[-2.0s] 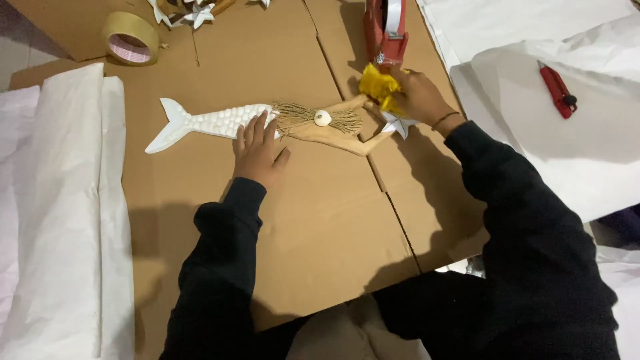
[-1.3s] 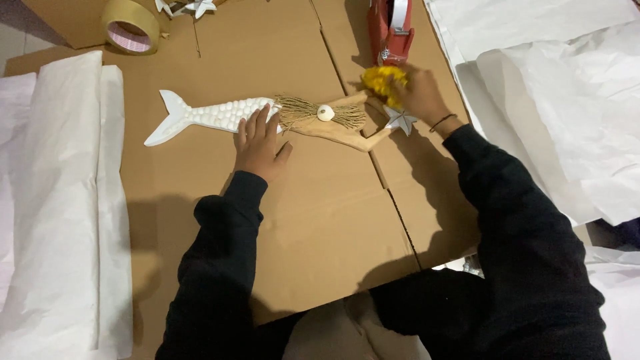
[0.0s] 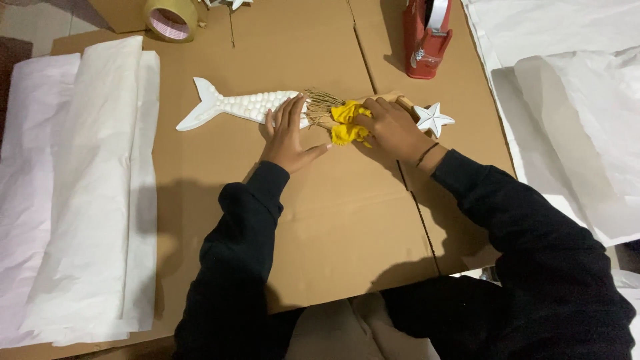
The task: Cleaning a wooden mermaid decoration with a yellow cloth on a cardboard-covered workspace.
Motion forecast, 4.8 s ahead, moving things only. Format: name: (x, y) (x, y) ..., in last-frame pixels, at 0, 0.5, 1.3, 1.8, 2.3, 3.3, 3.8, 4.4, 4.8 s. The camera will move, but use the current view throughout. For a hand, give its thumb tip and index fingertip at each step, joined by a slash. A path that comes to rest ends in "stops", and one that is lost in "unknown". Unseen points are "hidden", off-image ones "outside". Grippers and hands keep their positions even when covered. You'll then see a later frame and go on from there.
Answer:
yellow cloth: (349, 123) (377, 135) (377, 135) (357, 132) (326, 111) (248, 113) (255, 105) (232, 110) (246, 91)
left hand: (328, 145)/(306, 97) (238, 49)/(225, 20) (245, 44)/(249, 49) (238, 120)/(207, 104) (228, 116)/(197, 106) (242, 128)/(222, 103) (240, 123)/(219, 105) (239, 129)/(224, 111) (245, 122)/(216, 101)
right hand: (363, 138)/(355, 122) (279, 202)/(301, 190) (260, 206)/(244, 211) (361, 139)/(357, 125) (324, 122)/(327, 100) (256, 134)/(247, 106) (265, 94)/(266, 87) (240, 112)/(236, 97) (257, 71)/(244, 51)

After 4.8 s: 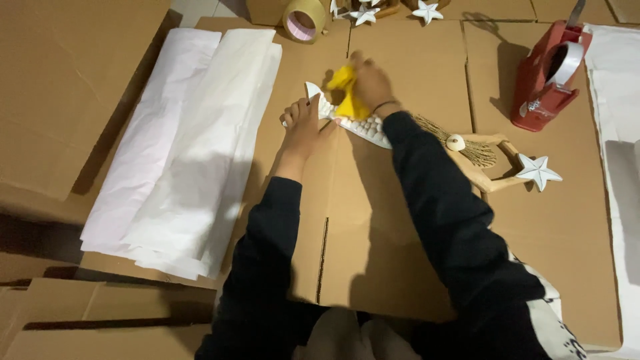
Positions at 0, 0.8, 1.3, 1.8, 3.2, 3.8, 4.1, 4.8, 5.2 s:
yellow cloth: (348, 94) (330, 96) (322, 96) (337, 100) (341, 121) (336, 107) (345, 113) (359, 116) (382, 125)
left hand: (339, 120)/(318, 95) (313, 111)/(300, 90) (308, 107)/(298, 89) (290, 93)/(282, 87) (307, 102)/(308, 104) (305, 101)/(307, 103) (307, 101)/(307, 103) (311, 106)/(307, 104) (312, 107)/(307, 104)
right hand: (359, 80)/(353, 60) (319, 120)/(312, 105) (320, 121)/(311, 88) (316, 114)/(303, 101) (355, 120)/(337, 110) (343, 134)/(327, 115) (364, 127)/(348, 110) (372, 140)/(361, 124) (403, 146)/(386, 135)

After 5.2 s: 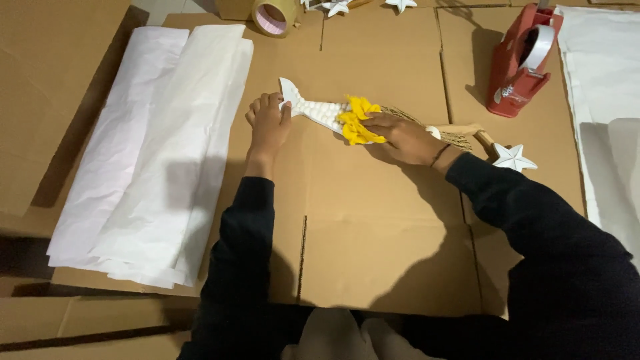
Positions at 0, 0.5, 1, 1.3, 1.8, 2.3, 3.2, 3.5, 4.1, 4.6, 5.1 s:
yellow cloth: (359, 120) (341, 115) (340, 102) (314, 113) (325, 100) (337, 116) (346, 120) (343, 105) (305, 103) (311, 102) (340, 128)
right hand: (383, 141)/(365, 129) (346, 143)/(329, 120) (353, 109)/(347, 97) (325, 134)/(310, 108) (330, 101)/(325, 87) (339, 134)/(336, 112) (351, 136)/(354, 106) (354, 108)/(354, 92) (311, 103)/(317, 95) (329, 110)/(320, 98) (357, 145)/(352, 137)

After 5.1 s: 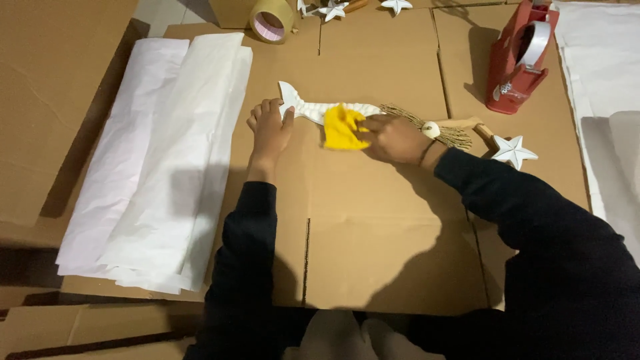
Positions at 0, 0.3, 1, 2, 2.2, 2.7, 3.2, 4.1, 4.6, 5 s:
yellow cloth: (344, 128) (352, 121) (330, 117) (323, 120) (337, 126) (369, 121) (341, 102) (366, 117) (391, 132) (449, 65)
right hand: (362, 144)/(357, 137) (367, 133)/(364, 122) (337, 122)/(335, 110) (328, 134)/(314, 118) (348, 142)/(330, 133) (368, 130)/(369, 123) (345, 114)/(349, 104) (375, 131)/(370, 115) (391, 147)/(394, 130) (453, 65)/(462, 43)

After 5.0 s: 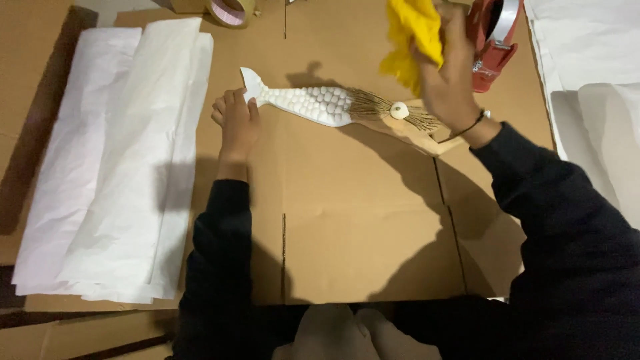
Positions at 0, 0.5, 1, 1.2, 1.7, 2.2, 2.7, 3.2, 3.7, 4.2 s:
yellow cloth: (413, 40) (405, 69) (432, 82) (412, 103) (341, 131) (369, 117) (378, 107) (381, 120) (346, 133) (340, 121)
left hand: (250, 102)/(246, 91) (348, 130)/(347, 92) (356, 105)/(368, 95) (361, 102)/(369, 93) (354, 100)/(373, 85) (355, 100)/(372, 87) (357, 101)/(372, 88) (358, 100)/(370, 87) (354, 102)/(369, 86) (360, 100)/(369, 87)
right hand: (417, 40)/(425, 15) (424, 71)/(414, 62) (441, 88)/(442, 74) (418, 122)/(417, 99) (340, 140)/(342, 126) (354, 149)/(334, 124) (373, 148)/(371, 143) (383, 150)/(380, 136) (349, 152)/(345, 136) (342, 134)/(344, 111)

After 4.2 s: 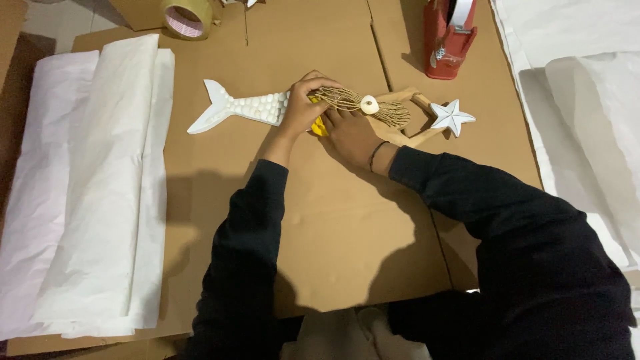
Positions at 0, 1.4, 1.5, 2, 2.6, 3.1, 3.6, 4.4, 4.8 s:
wooden mermaid decoration with white tail: (323, 110) (325, 109) (325, 109) (323, 108) (324, 109) (325, 109) (323, 110) (339, 113) (346, 118)
yellow cloth: (320, 124) (358, 123) (365, 124) (418, 134) (381, 84) (436, 94) (445, 93) (517, 90) (445, 118)
left hand: (336, 101)/(343, 87) (328, 107)/(343, 86) (328, 106)/(344, 86) (325, 104)/(342, 85) (362, 122)/(373, 90) (374, 137)/(372, 95) (374, 137)/(371, 95) (403, 133)/(398, 95) (397, 122)/(405, 109)
right hand: (323, 137)/(323, 114) (353, 159)/(352, 135) (361, 166)/(358, 141) (399, 148)/(409, 144) (394, 101)/(385, 92) (432, 106)/(441, 94) (434, 93)/(448, 93) (553, 57)/(539, 91) (437, 128)/(462, 114)

